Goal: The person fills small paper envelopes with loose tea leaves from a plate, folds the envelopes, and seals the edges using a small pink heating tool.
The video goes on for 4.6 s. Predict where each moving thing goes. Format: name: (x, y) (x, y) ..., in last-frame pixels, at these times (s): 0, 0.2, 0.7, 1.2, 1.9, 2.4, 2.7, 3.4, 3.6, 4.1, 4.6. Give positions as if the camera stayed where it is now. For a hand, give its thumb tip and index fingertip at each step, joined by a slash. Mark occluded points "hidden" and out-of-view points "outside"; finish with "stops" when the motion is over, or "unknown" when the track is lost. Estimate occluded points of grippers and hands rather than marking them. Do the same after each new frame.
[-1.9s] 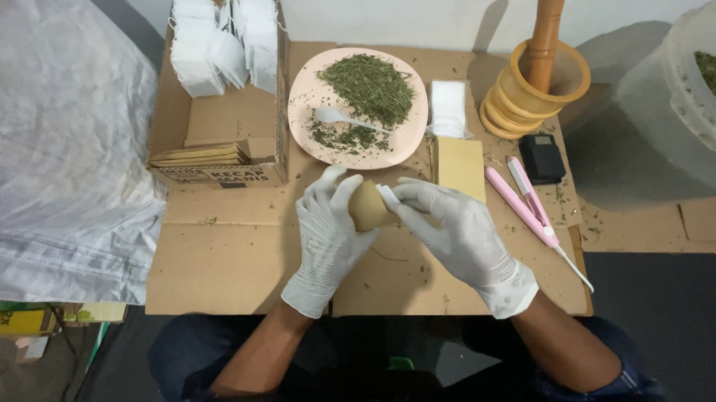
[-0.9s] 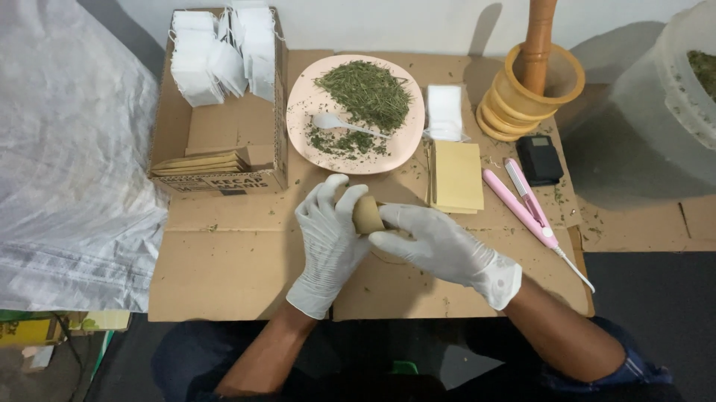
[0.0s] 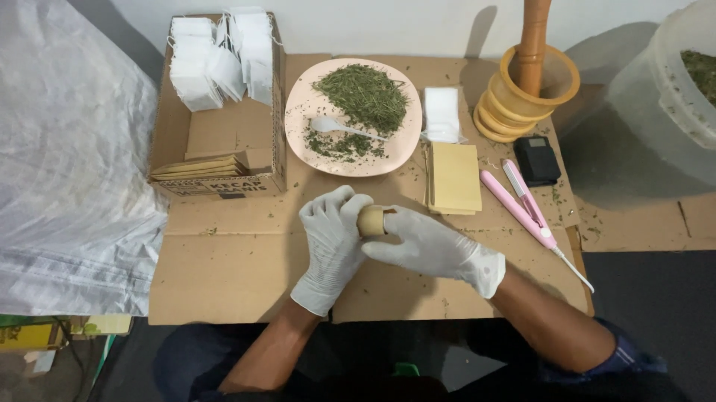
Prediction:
brown paper envelope: (374, 221) (374, 216) (387, 192) (393, 219) (376, 201) (365, 191) (381, 199) (374, 252) (369, 261) (374, 250) (377, 227)
left hand: (371, 225)/(367, 198) (377, 223)/(370, 198) (341, 200)/(357, 185) (361, 221)/(363, 205) (356, 212)/(360, 196) (349, 208)/(350, 186) (360, 219)/(366, 202) (365, 221)/(369, 214) (369, 222)/(373, 217) (370, 216)/(380, 209) (367, 217)/(372, 204)
right hand: (360, 244)/(353, 229) (354, 245)/(348, 227) (394, 232)/(364, 198) (405, 258)/(374, 219) (401, 219)/(394, 198) (422, 193)/(443, 159) (402, 208)/(410, 216) (391, 221)/(392, 215) (387, 227)/(387, 222) (395, 221)/(389, 219) (512, 219)/(543, 192)

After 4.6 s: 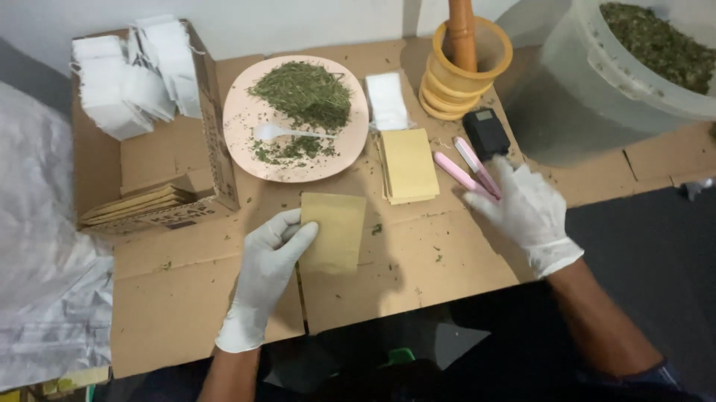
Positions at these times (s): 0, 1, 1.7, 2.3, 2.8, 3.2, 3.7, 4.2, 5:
brown paper envelope: (332, 232) (352, 229) (352, 245) (346, 245) (341, 245) (338, 245) (330, 237) (327, 239) (326, 244)
pink heat sealer: (475, 176) (386, 227) (375, 226) (361, 238) (352, 240) (345, 214) (339, 207) (335, 208) (332, 209)
left hand: (320, 225)/(324, 209) (333, 239)/(338, 223) (334, 239)/(341, 227) (340, 255)/(331, 203) (343, 253)/(340, 216) (331, 227)/(328, 197) (326, 218)/(322, 188) stops
right hand: (468, 198)/(495, 165) (386, 252)/(381, 201) (379, 245)/(374, 211) (371, 251)/(366, 224) (363, 251)/(352, 222) (354, 225)/(345, 200) (348, 219)/(342, 196) (348, 219)/(341, 194) (341, 220)/(336, 198)

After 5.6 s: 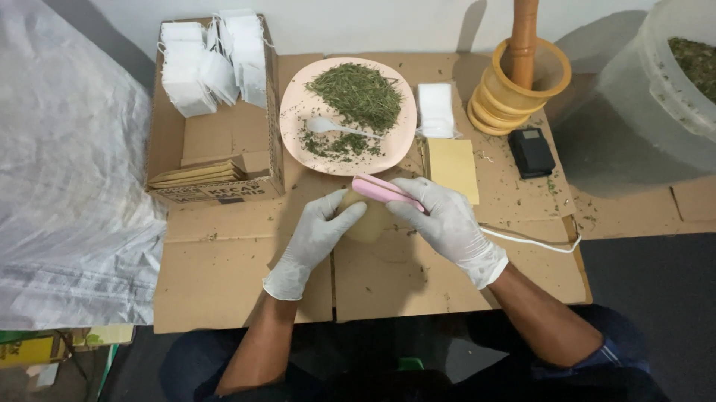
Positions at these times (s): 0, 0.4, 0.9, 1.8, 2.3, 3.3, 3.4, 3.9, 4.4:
left hand: (367, 204)/(372, 187) (364, 206)/(372, 202) (366, 208)/(374, 208) (359, 201)/(382, 198) stops
right hand: (389, 203)/(390, 185) (395, 202)/(387, 189) (401, 205)/(389, 203) (401, 199)/(400, 178) stops

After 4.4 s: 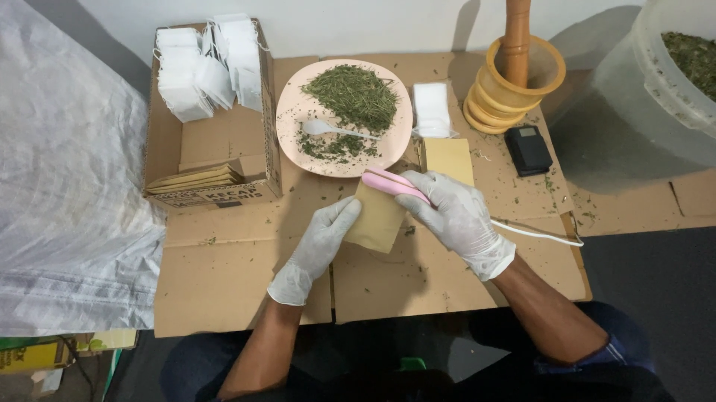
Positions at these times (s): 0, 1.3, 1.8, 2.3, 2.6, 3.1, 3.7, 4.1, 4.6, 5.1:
brown paper envelope: (376, 218) hidden hidden (375, 215) (380, 213) (380, 213) (381, 214) (382, 214) (378, 203) (376, 200)
pink heat sealer: (398, 188) (388, 206) (387, 209) (401, 192) (400, 187) (400, 187) (409, 191) (411, 193) (507, 153) (506, 173)
left hand: (356, 202)/(379, 195) (372, 219)/(363, 177) (370, 217)/(368, 185) (363, 211)/(368, 195) (360, 210)/(371, 202) (355, 207)/(369, 200) (359, 209)/(372, 199) (359, 209)/(374, 201) (354, 201)/(365, 193) (351, 198)/(362, 191)
right hand: (399, 198)/(399, 177) (395, 220)/(396, 197) (394, 221)/(393, 197) (397, 201)/(393, 183) (408, 193)/(400, 186) (415, 197)/(404, 191) (402, 202)/(399, 184) (404, 203)/(402, 178) (490, 170)/(512, 145) (491, 187)/(516, 163)

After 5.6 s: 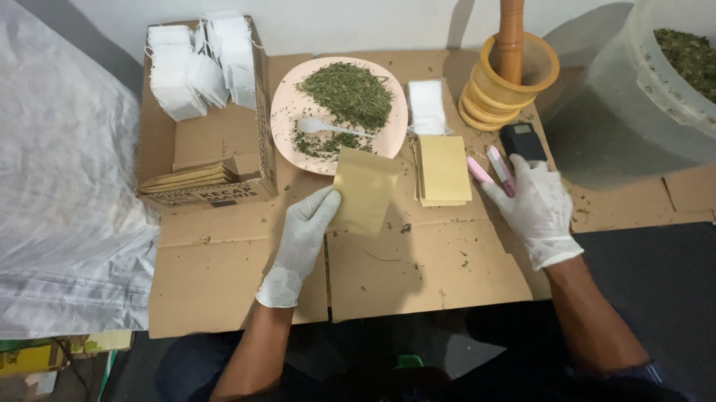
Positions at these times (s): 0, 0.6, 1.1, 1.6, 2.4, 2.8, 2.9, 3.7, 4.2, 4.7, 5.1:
brown paper envelope: (364, 192) (351, 181) (363, 174) (371, 211) (167, 105) (189, 141) (193, 148) (199, 162) (190, 165) stops
pink heat sealer: (493, 174) (503, 192) stops
left hand: (337, 193)/(352, 183) (325, 192)/(348, 181) (315, 189)/(315, 161) (366, 213)/(369, 198) (123, 101)/(139, 92) (159, 134)/(173, 131) (163, 140)/(178, 139) (183, 165)/(186, 155) (168, 157)/(185, 147) (331, 229)/(329, 232) (351, 238)/(351, 214)
right hand: (484, 186)/(509, 163) (387, 195)/(387, 182) (387, 191)/(389, 186) (381, 218)/(387, 208) (402, 177)/(396, 157) (412, 188)/(409, 174) (412, 190)/(409, 176) (379, 201)/(371, 188) (375, 199)/(368, 187) (367, 207)/(363, 195) (366, 208)/(359, 198)

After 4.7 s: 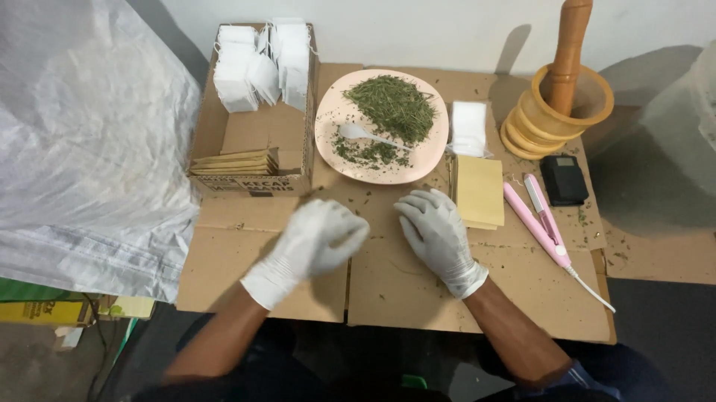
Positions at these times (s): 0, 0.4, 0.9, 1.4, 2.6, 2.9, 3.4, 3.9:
white tea bag: hidden hidden hidden hidden (341, 150) (397, 201) (419, 246) (415, 231)
left hand: (362, 232)/(359, 235) (378, 244)/(382, 221) (354, 223)/(357, 222) (283, 73)/(290, 60) (331, 144)/(331, 144) (393, 179)/(388, 190) (422, 243)/(425, 208) (413, 234)/(413, 225)
right hand: (399, 216)/(396, 204) (397, 217)/(392, 206) (399, 217)/(392, 208) (398, 217)/(392, 209) (396, 203)/(410, 148) (411, 208)/(400, 185) (429, 235)/(394, 211) (415, 239)/(412, 215)

